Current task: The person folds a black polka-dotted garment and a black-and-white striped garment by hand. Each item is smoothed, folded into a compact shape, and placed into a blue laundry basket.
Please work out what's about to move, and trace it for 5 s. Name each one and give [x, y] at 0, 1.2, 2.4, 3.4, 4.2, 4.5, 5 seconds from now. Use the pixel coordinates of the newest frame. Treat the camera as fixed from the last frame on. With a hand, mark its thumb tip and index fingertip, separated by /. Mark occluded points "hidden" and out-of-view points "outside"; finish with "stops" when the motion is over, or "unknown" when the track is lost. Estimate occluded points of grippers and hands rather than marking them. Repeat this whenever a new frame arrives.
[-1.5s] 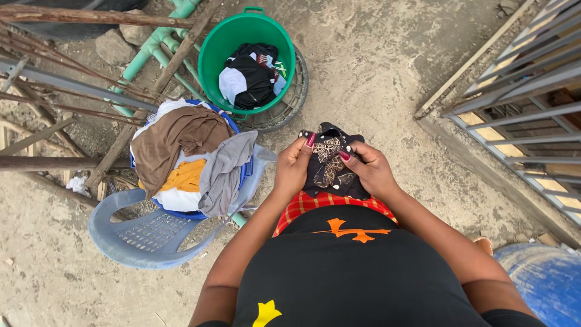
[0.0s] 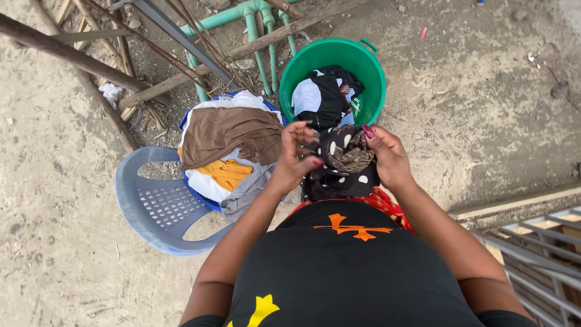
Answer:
black polka-dotted garment: [342, 162] [221, 108] [214, 130] stops
black-and-white striped garment: [318, 98] [318, 98] [318, 98] [301, 77] [315, 143] [304, 142] [295, 119]
left hand: [319, 160]/[309, 134] [265, 128]/[235, 114] [204, 132]/[193, 125] [241, 118]/[210, 103] [294, 118]/[294, 110] [283, 119]/[285, 112] [251, 124]/[249, 116]
right hand: [362, 140]/[355, 146] [252, 100]/[231, 90] [260, 86]/[254, 84] [303, 48]/[298, 55] [311, 121]/[308, 126] [280, 90]/[264, 76] [285, 73]/[271, 72]

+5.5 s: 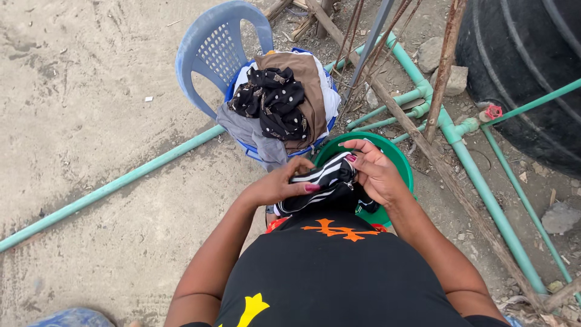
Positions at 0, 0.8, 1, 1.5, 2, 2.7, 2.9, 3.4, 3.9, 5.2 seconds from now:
black-and-white striped garment: [322, 183] [310, 172] [301, 169] [287, 171] [291, 166] [301, 168] [294, 164] [293, 160] [297, 168] [313, 172]
left hand: [308, 189]/[308, 173] [289, 167]/[293, 159] [282, 145]/[288, 137] [287, 160]/[293, 141] [282, 145]/[290, 141] [280, 146]/[291, 148] [278, 137]/[290, 140] [271, 149]/[270, 139] [281, 166]/[292, 159] [300, 195]/[302, 171]
right hand: [353, 159]/[346, 147] [345, 158]/[338, 154] [330, 152]/[324, 143] [316, 148]/[314, 145] [308, 159]/[309, 152] [318, 149]/[314, 138] [307, 163]/[307, 140] [316, 153]/[312, 135] [328, 145]/[320, 130] [337, 122]/[340, 118]

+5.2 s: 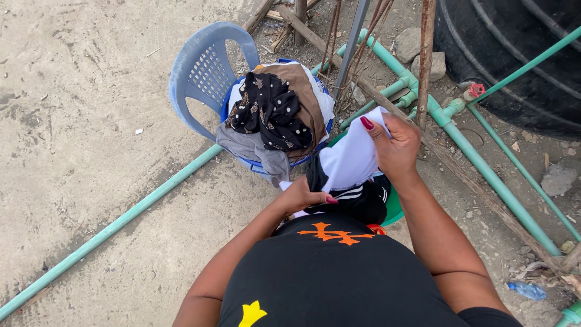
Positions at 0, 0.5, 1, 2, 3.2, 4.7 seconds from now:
black-and-white striped garment: [343, 176] [332, 147] [340, 153] [343, 169] [334, 173] [304, 147]
left hand: [331, 201]/[328, 176] [277, 159]/[276, 155] [290, 140]/[300, 138] [303, 141]/[310, 142] [319, 153]/[320, 146] [282, 133]/[294, 131]
right hand: [367, 123]/[369, 119] [428, 126]/[428, 122] [438, 116]/[443, 112] [376, 152]/[362, 145] [357, 147]/[359, 146] [317, 161]/[316, 140]

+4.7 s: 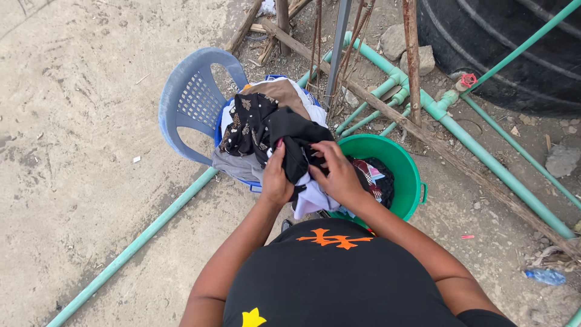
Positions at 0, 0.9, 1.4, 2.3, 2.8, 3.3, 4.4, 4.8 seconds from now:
black-and-white striped garment: [302, 156] [316, 169] [320, 176] [339, 162] [318, 161] [305, 169] [287, 175] [329, 185]
left hand: [280, 143]/[292, 140] [296, 164]/[306, 162] [298, 166]/[310, 157] [311, 184]/[314, 173] [289, 150]/[297, 148] [284, 145]/[299, 145] [305, 150]/[316, 158] [315, 181]/[306, 166]
right hand: [316, 169]/[314, 149] [333, 165]/[335, 156] [343, 152]/[343, 143] [419, 117]/[410, 110] [379, 140]/[388, 123] [326, 161]/[332, 159] [322, 177]/[321, 133] [327, 157]/[328, 162]

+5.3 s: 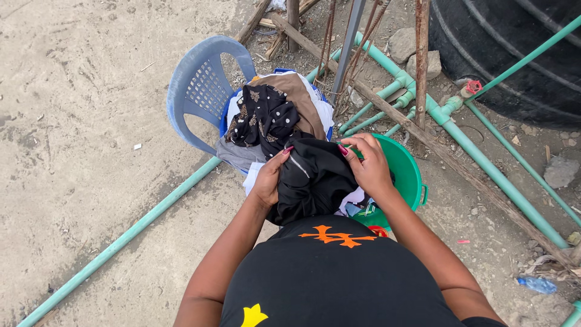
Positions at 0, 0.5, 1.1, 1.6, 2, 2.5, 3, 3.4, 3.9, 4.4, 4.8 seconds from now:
black-and-white striped garment: [310, 180] [297, 180] [316, 174] [320, 178] [299, 175] [305, 171] [326, 171] [324, 175] [325, 170] [335, 169] [320, 167]
left hand: [286, 154]/[297, 149] [281, 153]/[292, 145] [289, 155]/[281, 156] [299, 159]/[306, 158] [285, 147]/[295, 141] [250, 138]/[254, 132] [321, 179]/[314, 159] [309, 167]/[312, 168] [286, 159]/[287, 162] [308, 165]/[316, 160] [332, 178]/[331, 181]
right hand: [346, 151]/[347, 144] [312, 178]/[309, 168] [342, 146]/[336, 148] [346, 140]/[347, 143] [322, 177]/[329, 160] [346, 148]/[336, 145] [349, 143]/[339, 137] [352, 148]/[344, 146] [355, 140]/[352, 142] [353, 138]/[350, 133] [339, 142]/[336, 134]

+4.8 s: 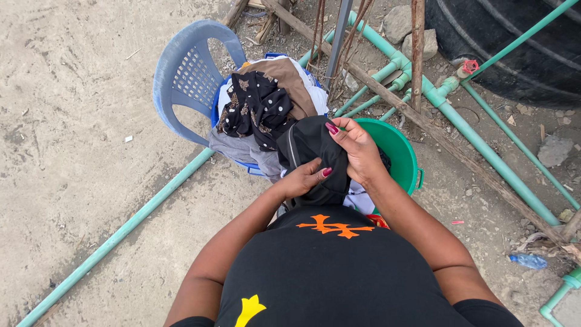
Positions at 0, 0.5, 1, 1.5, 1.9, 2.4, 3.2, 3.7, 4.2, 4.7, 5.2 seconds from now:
black-and-white striped garment: [315, 159] [295, 168] [322, 170] [318, 162] [324, 159] [321, 151] [323, 152] [359, 118] [326, 120] [309, 124] [310, 119]
left hand: [328, 170]/[327, 173] [282, 137]/[295, 135] [315, 183]/[319, 173] [251, 146]/[268, 148] [262, 158]/[273, 144] [247, 124]/[234, 98] [307, 127]/[301, 119] [299, 181]/[291, 171] [195, 139]/[180, 135] [153, 119]/[150, 112] [152, 113]/[140, 115]
right hand: [333, 134]/[330, 125] [315, 175]/[317, 170] [331, 143]/[333, 141] [361, 131]/[366, 133] [370, 120]/[376, 123] [377, 122]/[385, 122] [325, 109]/[326, 101] [405, 30]/[411, 29] [474, 11]/[469, 27] [486, 5]/[480, 17] [436, 22]/[433, 33]

